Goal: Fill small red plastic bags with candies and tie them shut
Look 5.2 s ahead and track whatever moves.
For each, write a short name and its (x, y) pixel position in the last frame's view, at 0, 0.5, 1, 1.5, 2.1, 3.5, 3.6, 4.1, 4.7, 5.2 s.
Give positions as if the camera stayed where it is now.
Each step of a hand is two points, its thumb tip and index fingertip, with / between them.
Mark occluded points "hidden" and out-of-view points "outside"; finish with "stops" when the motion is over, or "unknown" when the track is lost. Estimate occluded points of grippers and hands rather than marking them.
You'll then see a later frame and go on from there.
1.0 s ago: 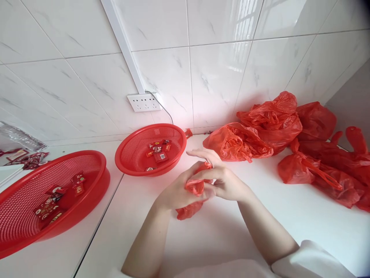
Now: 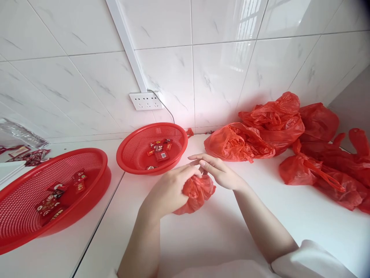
small red plastic bag: (195, 193) (201, 184) (211, 168) (220, 188) outside outside stops
red bag stuffed with empty bags: (237, 143) (237, 143) (237, 143) (237, 143) (237, 143) (222, 149) (219, 154) (217, 162) (225, 157) (220, 161)
left hand: (187, 187)/(202, 180) (185, 163)/(192, 161) (166, 162)/(167, 157) (191, 179)/(193, 173) (180, 173)/(181, 168) (201, 174)/(200, 160) (207, 175)/(204, 152) (200, 168)/(203, 169) (204, 162)/(207, 158) (206, 163)/(207, 153)
right hand: (200, 162)/(189, 160) (209, 153)/(210, 159) (244, 144)/(248, 153) (212, 193)/(210, 170) outside (234, 123)/(229, 127) (230, 126)/(224, 130) (216, 147)/(208, 139) (219, 154)/(219, 153) (266, 125)/(250, 123)

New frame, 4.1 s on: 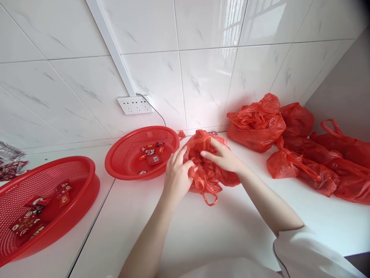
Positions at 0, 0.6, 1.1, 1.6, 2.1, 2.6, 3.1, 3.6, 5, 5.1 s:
small red plastic bag: hidden hidden (237, 134) (155, 147) (173, 156) (194, 166) (195, 176) (197, 177) (184, 196) (183, 197)
red bag stuffed with empty bags: (208, 162) (215, 157) (211, 161) (218, 139) stops
left hand: (192, 170)/(195, 170) (195, 164)/(198, 159) (197, 164)/(198, 154) (161, 149)/(168, 143) unknown
right hand: (205, 148)/(198, 141) (210, 155)/(210, 153) (249, 125)/(236, 123) (212, 181)/(205, 179) (207, 152)/(202, 151) (210, 147)/(210, 151) (207, 155)/(205, 157) (211, 157)/(208, 159) unknown

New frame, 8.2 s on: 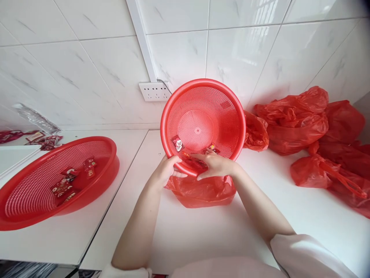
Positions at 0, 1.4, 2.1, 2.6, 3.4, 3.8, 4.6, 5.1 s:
red plastic basket: (203, 128) (201, 127) (188, 123) (194, 124) (185, 118) (186, 119) (204, 126) (192, 120)
bunch of wrapped candies: (195, 154) (197, 155) (192, 187) stops
left hand: (183, 159)/(185, 153) (177, 159)/(178, 155) (170, 156)/(170, 154) (176, 157)/(178, 155) (168, 153)/(170, 150) (168, 155)/(169, 152) (178, 159)/(181, 157) (173, 155)/(175, 153)
right hand: (195, 177)/(187, 156) (201, 163)/(194, 159) (196, 161)/(194, 160) (193, 173)/(188, 157) (202, 150)/(197, 148) (198, 181)/(192, 178) (196, 167)/(189, 159) (196, 172)/(190, 169)

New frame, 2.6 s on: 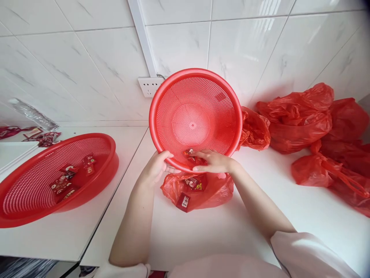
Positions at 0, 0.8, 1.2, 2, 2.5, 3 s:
red plastic basket: (195, 121) (186, 115) (186, 116) (206, 123) (193, 116) (191, 114)
left hand: (176, 154)/(178, 153) (168, 151)/(170, 148) (169, 152)/(169, 150) (179, 157)/(182, 154) (173, 153)/(175, 151) (168, 154)/(168, 153)
right hand: (194, 171)/(189, 155) (203, 148)/(198, 146) (199, 179)/(193, 177) (196, 165)/(190, 157) (196, 171)/(190, 167) (194, 159)/(193, 149)

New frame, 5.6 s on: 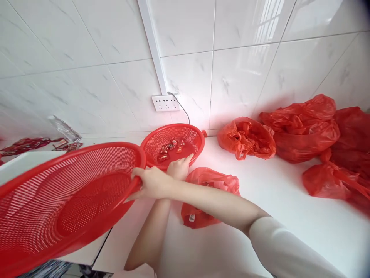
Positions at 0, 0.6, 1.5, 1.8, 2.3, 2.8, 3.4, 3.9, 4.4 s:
small red plastic bag: (209, 189) (209, 189) (214, 199) (212, 195) (215, 181) (213, 193) (206, 178) (218, 184) (218, 172)
red plastic basket: (66, 202) (86, 185) (90, 184) stops
bunch of wrapped candies: (201, 198) (201, 198) (201, 198) (204, 189) hidden hidden hidden hidden hidden
left hand: (191, 163)/(191, 159) (193, 165)/(196, 153) (187, 199)/(187, 202) (173, 173)/(171, 180) (191, 170)/(181, 130) (214, 164)/(213, 176) (198, 149)/(208, 149) (214, 178)/(221, 180) (201, 158)/(205, 157)
right hand: (123, 203)/(134, 184) (126, 195)/(121, 173) (241, 194)/(238, 192) (240, 172)/(242, 177) (237, 136)/(253, 142) (205, 164)/(199, 158) (233, 167)/(235, 172) (214, 158)/(202, 157) (218, 150)/(218, 151)

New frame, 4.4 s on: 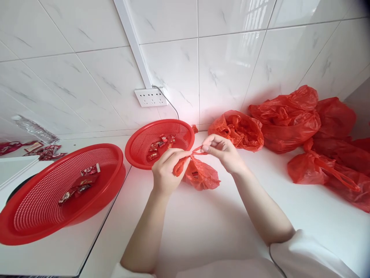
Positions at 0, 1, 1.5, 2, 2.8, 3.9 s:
small red plastic bag: (201, 174) (214, 175) (219, 176) (351, 141) (352, 176) (352, 176)
red bag stuffed with empty bags: (236, 130) (236, 130) (236, 130) (236, 130) (232, 132) (229, 157)
left hand: (188, 157)/(192, 155) (174, 171)/(167, 183) (166, 164)/(163, 167) (165, 166)/(163, 168) (167, 166)/(164, 165) (216, 173)/(214, 159)
right hand: (204, 148)/(205, 148) (238, 132)/(239, 143) (213, 176)/(210, 171) (345, 151)/(334, 147) (244, 114)/(243, 107) (221, 144)/(208, 147)

